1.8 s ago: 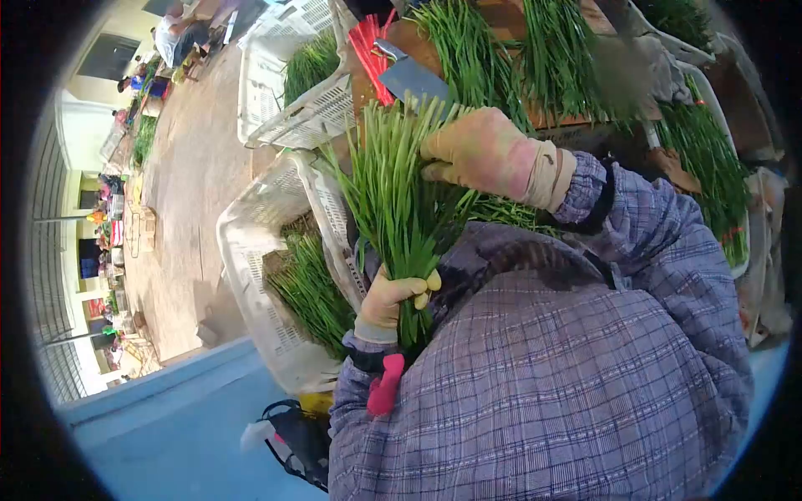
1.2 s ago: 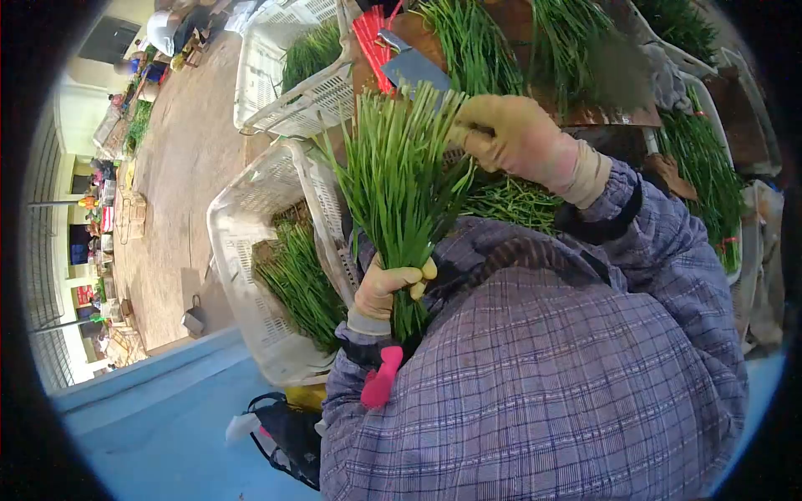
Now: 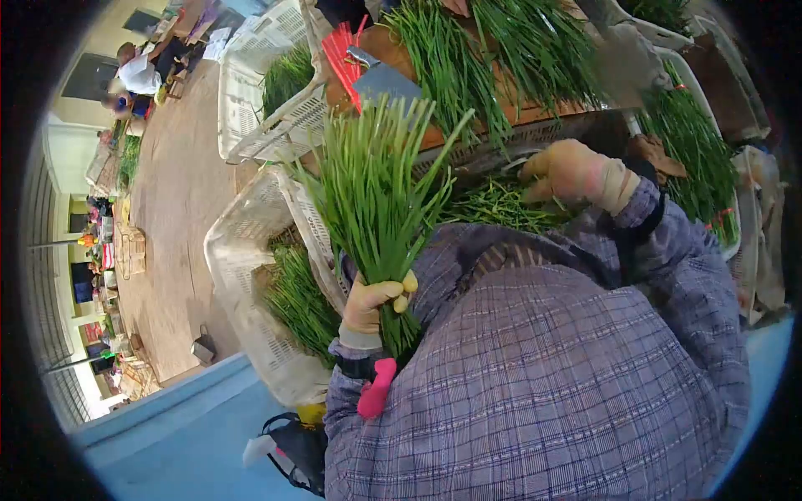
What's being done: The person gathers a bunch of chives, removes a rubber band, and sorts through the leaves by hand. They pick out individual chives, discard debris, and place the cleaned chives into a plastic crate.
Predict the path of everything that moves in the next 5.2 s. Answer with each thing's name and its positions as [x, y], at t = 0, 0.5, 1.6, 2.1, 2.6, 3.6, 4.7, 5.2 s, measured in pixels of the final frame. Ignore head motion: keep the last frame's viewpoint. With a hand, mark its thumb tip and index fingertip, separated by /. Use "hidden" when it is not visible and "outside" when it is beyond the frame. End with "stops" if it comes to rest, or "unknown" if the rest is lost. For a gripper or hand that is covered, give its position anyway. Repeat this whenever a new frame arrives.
bunch of green chives: [378, 225] [381, 222] [390, 218] [395, 221] [386, 228] [451, 214] [458, 229] [460, 244]
left hand: [400, 288]/[408, 267] [398, 291]/[406, 269] [415, 294]/[420, 266] [420, 294]/[424, 273] [409, 288]/[412, 263] [456, 280]/[452, 260] [416, 292]/[421, 248] [412, 266]/[428, 240]
right hand: [533, 199]/[529, 173] [477, 195]/[491, 204] [463, 51]/[455, 69] [401, 139]/[405, 148] [528, 191]/[516, 164] [475, 157]/[423, 131] unknown

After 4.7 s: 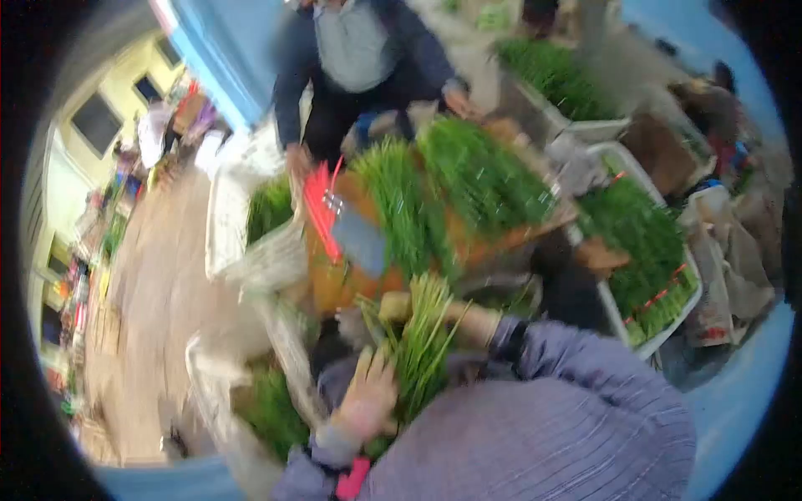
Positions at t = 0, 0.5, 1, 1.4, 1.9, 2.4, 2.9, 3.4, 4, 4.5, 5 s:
bunch of green chives: [420, 357] [418, 369] [411, 354] [400, 358] [405, 356] [479, 246] [498, 245] [485, 267] [475, 274] [472, 281] [466, 264]
left hand: [387, 409]/[389, 374] [383, 388]/[395, 367] [439, 360]/[386, 294] [406, 334]/[386, 295] [428, 354]/[415, 315] [394, 365]/[384, 340] [413, 338]/[414, 321] [403, 285]/[397, 271] [371, 283]/[381, 287] [393, 287]/[388, 282] [458, 314]/[453, 292]

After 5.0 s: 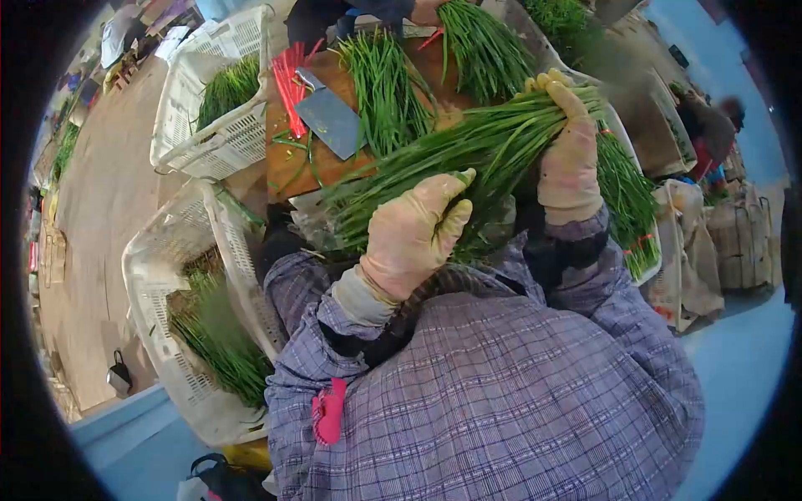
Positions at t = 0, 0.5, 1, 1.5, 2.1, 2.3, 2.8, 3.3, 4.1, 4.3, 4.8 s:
bunch of green chives: [474, 157] [470, 166] [468, 177] [451, 186] [449, 186] [452, 183] [453, 184] [455, 182] [458, 158] stops
left hand: [468, 209]/[464, 181] [412, 173]/[401, 165] [440, 160]/[428, 146] [379, 145]/[371, 137] [391, 188]/[382, 172] [402, 186]/[395, 169] [399, 182]/[398, 170] [371, 177]/[367, 160] [433, 212]/[428, 193] [437, 198]/[410, 163] [432, 188]/[402, 153]
right hand: [557, 88]/[549, 71] [539, 87]/[532, 72] [523, 92]/[517, 76] [514, 100]/[509, 85] [513, 99]/[505, 81] [512, 99]/[504, 81] [512, 102]/[506, 87] [520, 97]/[514, 79] [536, 90]/[531, 71] [531, 90]/[528, 72] [519, 94]/[514, 75]

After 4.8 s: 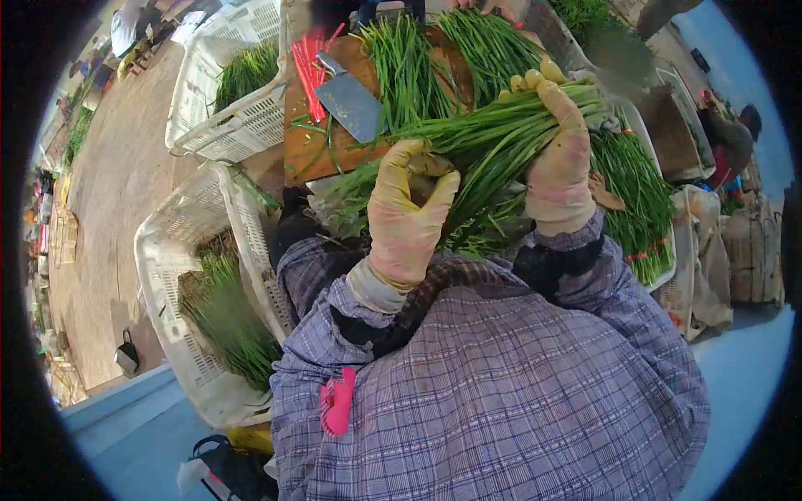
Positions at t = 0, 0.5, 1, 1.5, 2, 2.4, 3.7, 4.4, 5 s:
bunch of green chives: [482, 148] [478, 159] [483, 155] [485, 155] [481, 164] [476, 162] [470, 175] [471, 182] [470, 176]
left hand: [455, 179]/[426, 141] [414, 161]/[387, 135] [389, 174]/[366, 150] [444, 178]/[435, 161] [433, 175]/[431, 168] [425, 171]/[424, 164] [418, 137]/[423, 136] [416, 131]/[422, 126] [407, 153]/[417, 146]
right hand: [548, 88]/[542, 69] [543, 89]/[537, 70] [559, 86]/[557, 69] [551, 90]/[546, 71] [543, 96]/[539, 74] [527, 92]/[531, 72] [503, 94]/[492, 77] [499, 104]/[488, 90] [509, 101]/[499, 85]

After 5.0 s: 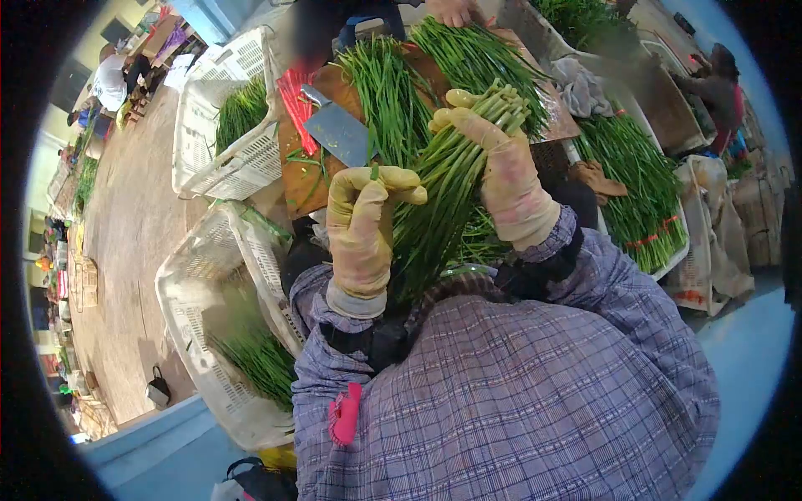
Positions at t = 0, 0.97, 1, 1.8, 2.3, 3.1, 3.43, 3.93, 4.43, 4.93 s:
bunch of green chives: [439, 194] [447, 197] [448, 197] [445, 204] [438, 214] [447, 196] [464, 88] [389, 123] [301, 164] [256, 216]
left hand: [371, 185]/[378, 177] [437, 183]/[425, 161] [436, 180]/[426, 161] [429, 153]/[422, 142] [432, 158]/[423, 149] [397, 184]/[394, 183] [464, 256]/[463, 233] [425, 237]/[436, 218] [444, 239]/[423, 183] [238, 223]/[251, 179]
right hand: [463, 114]/[454, 98] [463, 118]/[458, 101] [463, 118]/[458, 101] [443, 152]/[428, 115] [425, 194]/[414, 122] [447, 143]/[446, 90] [551, 9]/outside [487, 11]/outside [430, 31]/outside [322, 196]/[320, 131]

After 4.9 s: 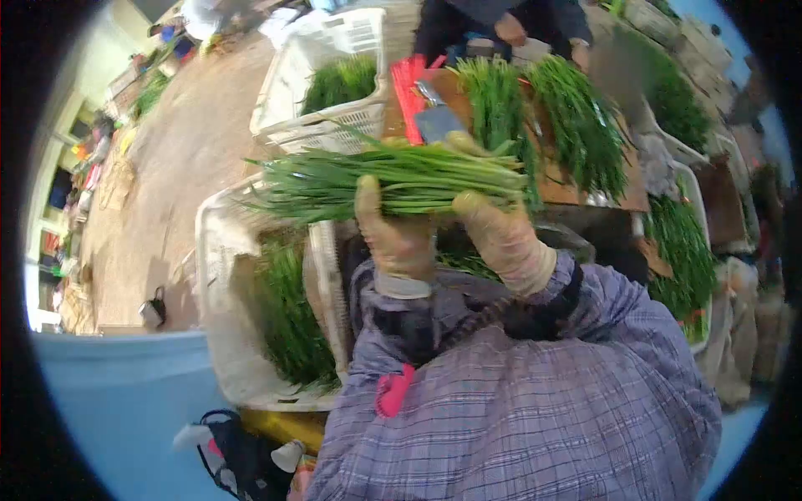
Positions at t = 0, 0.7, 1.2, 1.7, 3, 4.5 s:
bunch of green chives: [388, 182] [437, 204] [426, 213] [417, 207] [413, 191] [412, 198]
left hand: [364, 181]/[387, 145] [402, 215]/[430, 181] [407, 230]/[447, 169] [412, 220]/[427, 165] [428, 210]/[445, 165] [403, 203]/[418, 169]
right hand: [475, 189]/[481, 132] [521, 225]/[499, 217] [495, 245]/[480, 234] [503, 257]/[493, 233] [503, 246]/[505, 237] [512, 245]/[499, 220]

